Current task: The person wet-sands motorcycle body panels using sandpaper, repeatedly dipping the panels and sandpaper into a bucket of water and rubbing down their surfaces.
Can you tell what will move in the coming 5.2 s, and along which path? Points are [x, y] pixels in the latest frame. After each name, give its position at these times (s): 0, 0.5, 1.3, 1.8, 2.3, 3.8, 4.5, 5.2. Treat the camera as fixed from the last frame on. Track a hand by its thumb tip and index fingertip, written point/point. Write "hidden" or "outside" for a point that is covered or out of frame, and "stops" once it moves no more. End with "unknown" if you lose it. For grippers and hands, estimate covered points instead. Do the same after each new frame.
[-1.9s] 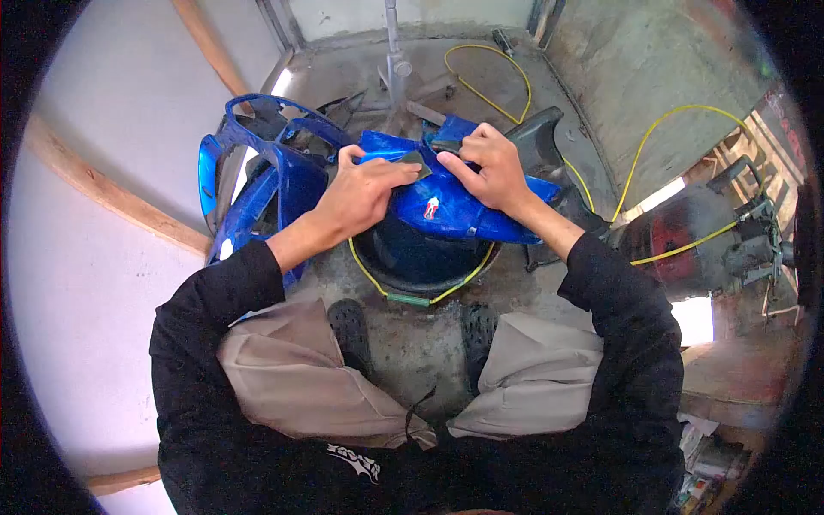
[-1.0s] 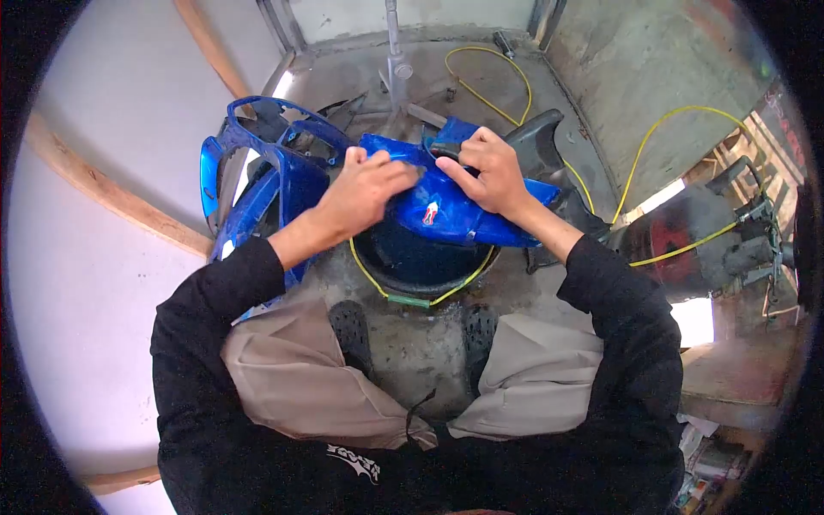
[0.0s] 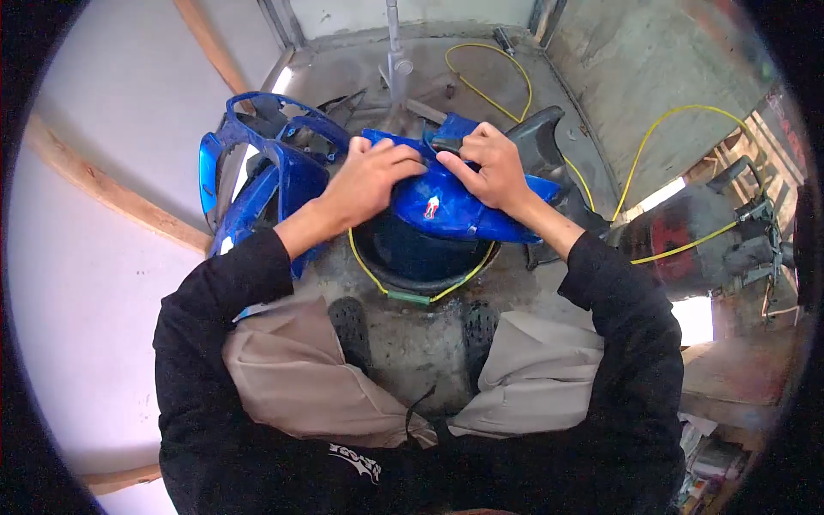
dark grey sandpaper piece: [412, 164] [419, 173] [424, 179] [423, 178] stops

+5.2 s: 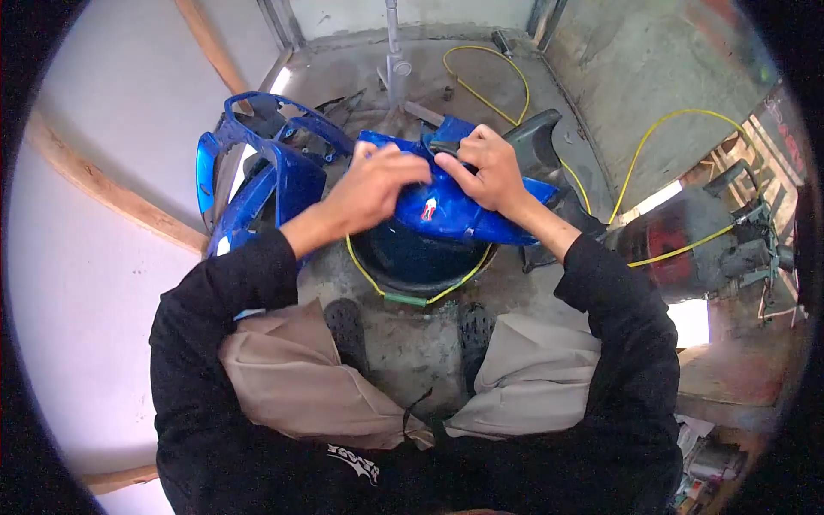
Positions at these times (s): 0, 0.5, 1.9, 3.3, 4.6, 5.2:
blue motorcycle handlebar cover with red-white sticker: [451, 197] [452, 194] [452, 193] [456, 188] [455, 182] [457, 175]
dark grey sandpaper piece: [416, 176] [424, 194] [414, 192] [403, 178] [419, 181] [394, 145]
left hand: [399, 182]/[425, 180] [405, 195]/[432, 195] [393, 200]/[422, 193] [385, 210]/[411, 200] [402, 212]/[429, 203] [410, 156]/[415, 147]
right hand: [440, 163]/[462, 168] [441, 159]/[465, 166] [440, 163]/[464, 169] [445, 151]/[467, 159] [445, 142]/[468, 151] [451, 139]/[473, 148]

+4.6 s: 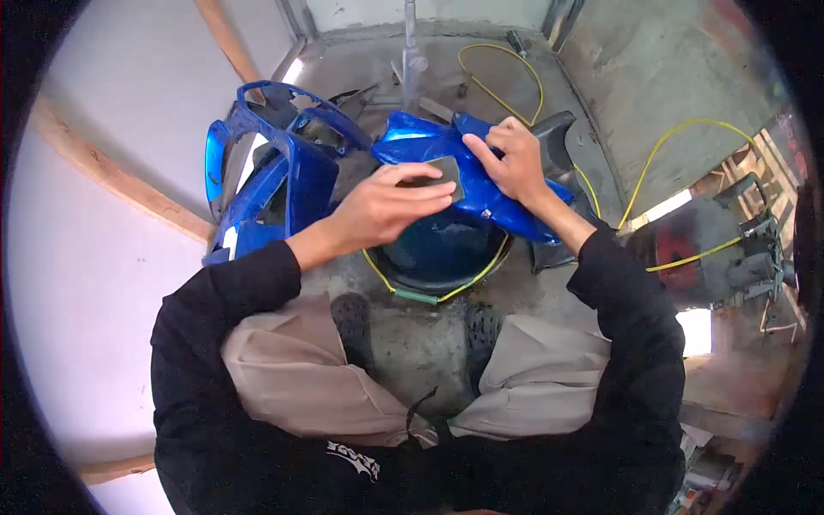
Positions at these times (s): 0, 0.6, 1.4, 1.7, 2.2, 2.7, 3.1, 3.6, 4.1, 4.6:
dark grey sandpaper piece: [439, 178] [414, 140] [416, 167] [412, 171] [434, 198] [432, 202] [413, 199] [429, 198] [441, 197] [439, 200]
left hand: [421, 209]/[449, 200] [430, 151]/[435, 143] [416, 173]/[420, 158] [415, 176]/[416, 161] [434, 200]/[442, 189] [435, 201]/[437, 191] [417, 189]/[418, 175] [433, 196]/[436, 180] [437, 200]/[442, 185] [444, 208]/[449, 193]
right hand: [465, 139]/[487, 149] [472, 137]/[492, 147] [471, 133]/[494, 147] [466, 141]/[491, 151] [461, 146]/[486, 155] stops

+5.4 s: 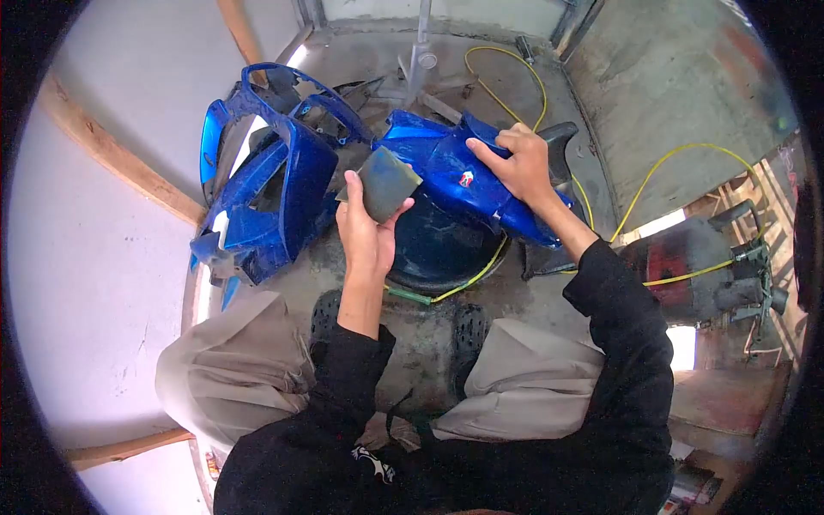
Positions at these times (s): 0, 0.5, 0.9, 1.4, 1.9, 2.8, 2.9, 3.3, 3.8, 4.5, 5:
dark grey sandpaper piece: [382, 183] [412, 195] [453, 211] [432, 201] [457, 203] [456, 178] [478, 209] [454, 170] [450, 173] [466, 193] [434, 171]
left hand: [354, 170]/[381, 161] [414, 188]/[418, 170] [450, 217]/[464, 201] [428, 198]/[441, 174] [463, 213]/[475, 189] [460, 183]/[477, 163] [476, 217]/[495, 204] [466, 179]/[481, 161] [449, 181]/[469, 158] [473, 198]/[488, 182] [429, 170]/[448, 145]
right hand: [472, 146]/[501, 157] [471, 146]/[501, 156] [471, 147]/[501, 156] [471, 149]/[498, 157] [481, 137]/[505, 151] [495, 138]/[512, 157] [495, 136]/[512, 155] [495, 138]/[512, 157] [491, 132]/[509, 151] [486, 129]/[507, 149] [480, 137]/[503, 152]

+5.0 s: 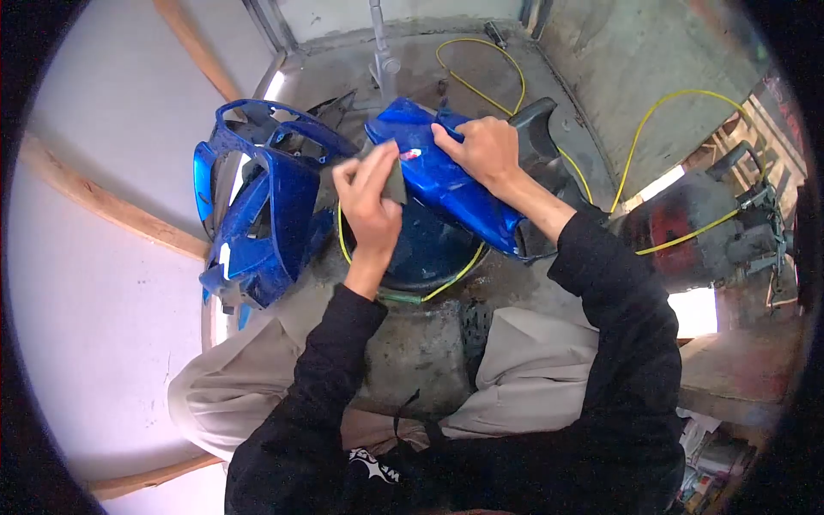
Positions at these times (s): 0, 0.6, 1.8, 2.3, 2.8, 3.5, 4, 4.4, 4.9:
blue motorcycle handlebar cover with red-white sticker: [445, 174] [450, 172] [448, 173] [449, 170] [440, 172] [437, 185] [440, 180] [444, 173] [420, 141]
dark grey sandpaper piece: [386, 176] [420, 206] [365, 186] [383, 213] [397, 232] [393, 133] [377, 137] [369, 150] [360, 163]
left hand: [382, 176]/[394, 149] [429, 210]/[442, 188] [366, 187]/[367, 172] [390, 233]/[390, 227] [410, 232]/[406, 226] [403, 142]/[403, 138] [380, 148]/[389, 134] [385, 228]/[381, 219] [405, 238]/[403, 243]
right hand: [433, 132]/[464, 142] [441, 129]/[469, 140] [437, 127]/[468, 137] [443, 124]/[471, 134] [428, 138]/[461, 148] [431, 147]/[451, 146] [432, 147]/[453, 145] [435, 147]/[457, 148] [417, 111]/[437, 117]

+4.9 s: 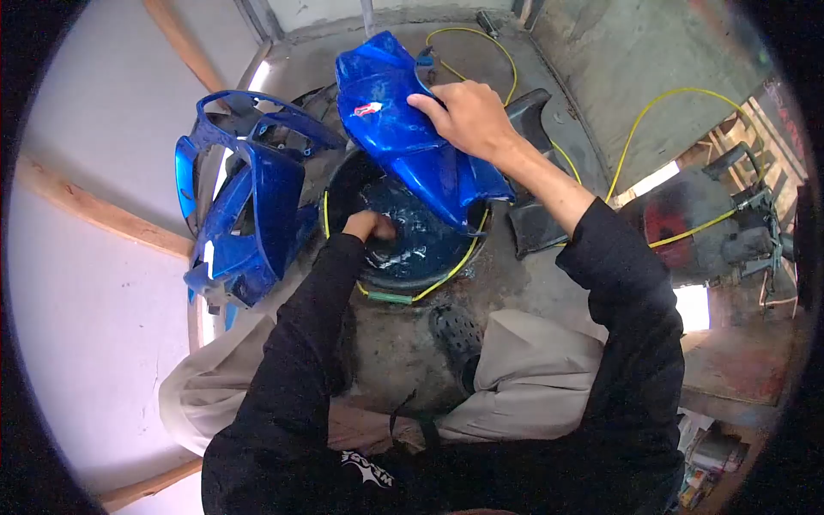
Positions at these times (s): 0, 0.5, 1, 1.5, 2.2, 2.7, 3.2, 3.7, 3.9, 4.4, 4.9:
blue motorcycle handlebar cover with red-white sticker: [412, 133] [408, 148] [412, 150] [415, 169] [420, 169] stops
dark grey sandpaper piece: [347, 157] [339, 170] [377, 135] [379, 156] [381, 180] [383, 186] [396, 180] [413, 172] [424, 178] [403, 191] [383, 204]
left hand: [393, 232]/[391, 236] [351, 183]/[336, 190] [394, 151]/[388, 156] [377, 196]/[365, 189] [404, 186]/[394, 206] [378, 207]/[371, 213] [391, 233]/[387, 241] [424, 198]/[412, 208] [434, 199]/[420, 205] [384, 207]/[376, 208] [404, 216]/[393, 233]
right hand: [410, 101]/[431, 107] [421, 154]/[440, 164] [425, 160]/[440, 169] [435, 215]/[433, 202] [437, 200]/[461, 212] [437, 200]/[452, 210] [442, 191]/[450, 205] [443, 193]/[443, 199] [443, 193]/[441, 198] [443, 200]/[439, 198] [444, 191]/[442, 201]

